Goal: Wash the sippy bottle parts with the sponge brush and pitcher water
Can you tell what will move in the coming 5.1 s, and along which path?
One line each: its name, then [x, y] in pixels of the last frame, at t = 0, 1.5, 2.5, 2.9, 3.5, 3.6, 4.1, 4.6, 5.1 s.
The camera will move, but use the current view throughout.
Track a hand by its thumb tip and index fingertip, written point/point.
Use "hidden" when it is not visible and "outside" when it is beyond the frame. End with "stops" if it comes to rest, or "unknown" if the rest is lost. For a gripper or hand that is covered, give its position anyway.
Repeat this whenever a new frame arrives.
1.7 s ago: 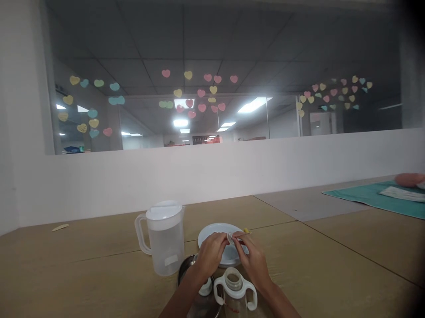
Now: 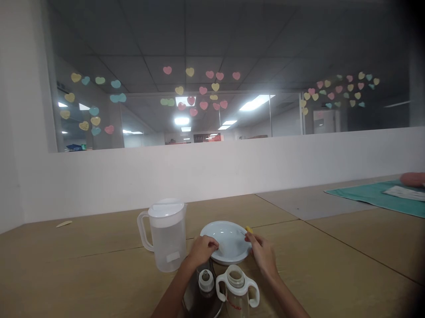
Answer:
clear sippy bottle with white handles: [237, 294] [237, 294] [237, 294] [237, 294] [237, 294] [237, 294] [233, 295] [232, 294] [236, 283]
weighted straw with clear disc: [220, 246] [227, 238] [238, 285] [236, 287] [236, 287] [236, 287] [232, 285] [235, 286] [238, 287]
thin wire straw brush: [242, 235] [233, 247] [235, 247] [232, 246] [231, 246] [231, 245] [225, 245] stops
white screw collar ring: [206, 282] [206, 282] [206, 282] [206, 282] [206, 256] [206, 251] [200, 229] [200, 228] [213, 222]
clear silicone nipple: [206, 276] [206, 276] [206, 276] [206, 276] [203, 252] [202, 247] [196, 228] [196, 226] [209, 221]
left hand: [215, 246]/[220, 247] [227, 224]/[228, 223] [236, 274]/[240, 268] unknown
right hand: [249, 231]/[245, 239] [247, 232]/[246, 239] [247, 235]/[246, 238] [248, 238]/[245, 237] [250, 238]/[248, 238] [249, 236]/[245, 239] [233, 278]/[227, 270] [218, 273]/[219, 281] [227, 251]/[227, 260]

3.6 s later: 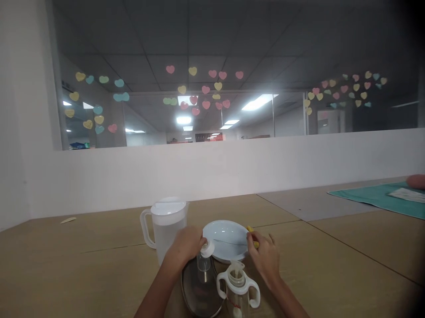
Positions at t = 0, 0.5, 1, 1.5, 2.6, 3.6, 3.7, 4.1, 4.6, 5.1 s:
clear sippy bottle with white handles: [238, 294] [234, 293] [233, 292] [237, 282] hidden [235, 276] [234, 278] [236, 278] stops
white screw collar ring: [207, 249] [201, 228] [201, 227] [215, 221] [259, 256] [236, 246] [232, 251] [235, 255] stops
clear silicone nipple: [204, 246] [198, 226] [198, 225] [211, 220] [257, 259] [235, 236] [231, 242] [233, 248] [237, 249] [237, 249]
left hand: [204, 237]/[201, 242] [197, 221]/[201, 221] [198, 219]/[200, 220] [209, 218]/[213, 216] [262, 268]/[265, 263] [222, 263]/[224, 260] [227, 279]/[224, 272] [225, 271]/[222, 268] [234, 280]/[230, 266] [242, 282]/[235, 257]
right hand: [250, 235]/[247, 239] [234, 277]/[228, 268] [219, 271]/[221, 279] [228, 250]/[229, 259] [250, 256]/[256, 241] [233, 247]/[234, 230] [230, 252]/[229, 236] [235, 257]/[229, 245] [245, 254]/[238, 230] [245, 249]/[238, 234]

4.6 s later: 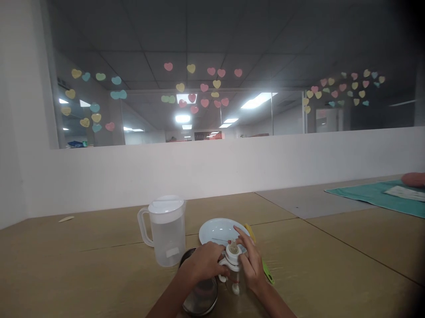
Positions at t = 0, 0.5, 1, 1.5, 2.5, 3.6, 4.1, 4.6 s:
left hand: [231, 277]/[227, 263] [239, 279]/[232, 254] [236, 280]/[232, 253] [235, 281]/[229, 254] [236, 279]/[231, 256] [235, 281]/[231, 245] stops
right hand: [242, 251]/[235, 227] [242, 246]/[235, 231] [237, 243]/[229, 240] [231, 244]/[226, 244] [238, 243]/[233, 242] [243, 237]/[238, 238] [238, 245]/[235, 245] [237, 255]/[226, 240]

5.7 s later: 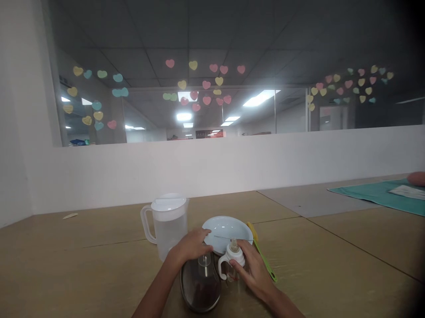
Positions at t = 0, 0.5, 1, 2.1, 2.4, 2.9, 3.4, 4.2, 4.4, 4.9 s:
clear plastic bottle cap: [205, 258] [219, 252] [234, 245] [234, 246] [234, 247] [237, 250] [219, 233] [223, 245] hidden hidden
left hand: [214, 250]/[214, 234] [201, 250]/[201, 247] [237, 253]/[238, 232] [237, 255]/[236, 232] [238, 256]/[237, 234] [243, 259]/[243, 236] [215, 240]/[222, 226] [216, 244]/[228, 238] [233, 256]/[243, 234] [243, 266]/[228, 247]
right hand: [232, 257]/[231, 242] [231, 259]/[231, 241] [231, 259]/[235, 231] [232, 254]/[234, 237] [231, 256]/[233, 238] [232, 257]/[238, 234] [228, 255]/[235, 235] stops

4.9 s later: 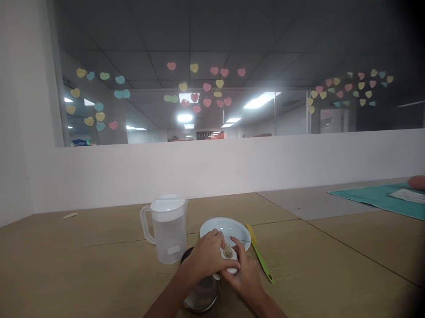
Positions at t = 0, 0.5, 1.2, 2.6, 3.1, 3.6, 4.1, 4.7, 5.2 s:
weighted straw with clear disc: hidden [228, 277] [227, 238] [231, 245] [232, 244] [250, 249] [251, 257] [242, 244] [240, 248]
white screw collar ring: [229, 256] [232, 252] [222, 218] [224, 220] [224, 225] [224, 225] [224, 224] [225, 228] [226, 232]
clear silicone nipple: [228, 251] [235, 246] [218, 210] [218, 216] [218, 223] [217, 224] [218, 224] [219, 227] [220, 232]
left hand: [240, 267]/[226, 248] [236, 270]/[230, 228] [227, 223]/[221, 209] [230, 227]/[220, 212] [233, 231]/[221, 228] [231, 230]/[219, 231] [230, 231]/[222, 222] [229, 236]/[222, 224] [228, 243]/[225, 228]
right hand: [225, 263]/[231, 238] [226, 260]/[232, 236] [225, 255]/[227, 243] [247, 235]/[244, 233] [254, 235]/[251, 232] [252, 242]/[245, 238] [251, 243]/[248, 238] [245, 237]/[242, 235] [244, 244]/[238, 242]

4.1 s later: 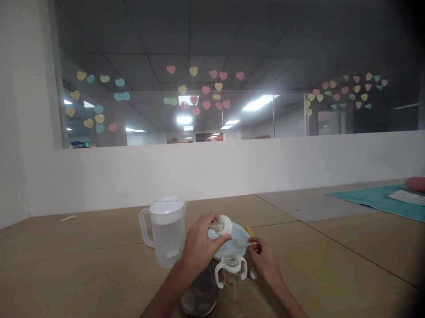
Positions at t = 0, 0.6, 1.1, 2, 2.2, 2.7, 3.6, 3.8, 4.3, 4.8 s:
weighted straw with clear disc: [251, 260] [242, 246] [239, 250] hidden hidden hidden hidden hidden hidden hidden
white screw collar ring: [224, 226] [224, 230] [226, 234] [230, 237] [231, 239] [240, 251] [245, 252] [245, 253] [243, 254] [256, 236]
clear silicone nipple: [217, 226] [218, 230] [220, 234] [223, 239] [225, 239] [235, 250] [240, 252] [240, 254] [237, 254] [220, 232]
left hand: [229, 233]/[221, 224] [228, 239]/[221, 226] [227, 245]/[225, 230] [230, 250]/[226, 239] [231, 251]/[229, 241] [240, 267]/[238, 254] [245, 265]/[248, 244] [245, 267]/[247, 252] [246, 271]/[240, 258] [226, 237]/[220, 233]
right hand: [251, 245]/[248, 240] [245, 239]/[242, 237] [244, 246]/[238, 244] [241, 245]/[236, 245] [241, 240]/[236, 239] [246, 254]/[237, 235] [252, 253]/[245, 237] [254, 255]/[246, 238] [253, 255]/[245, 238] [265, 236]/[255, 227]

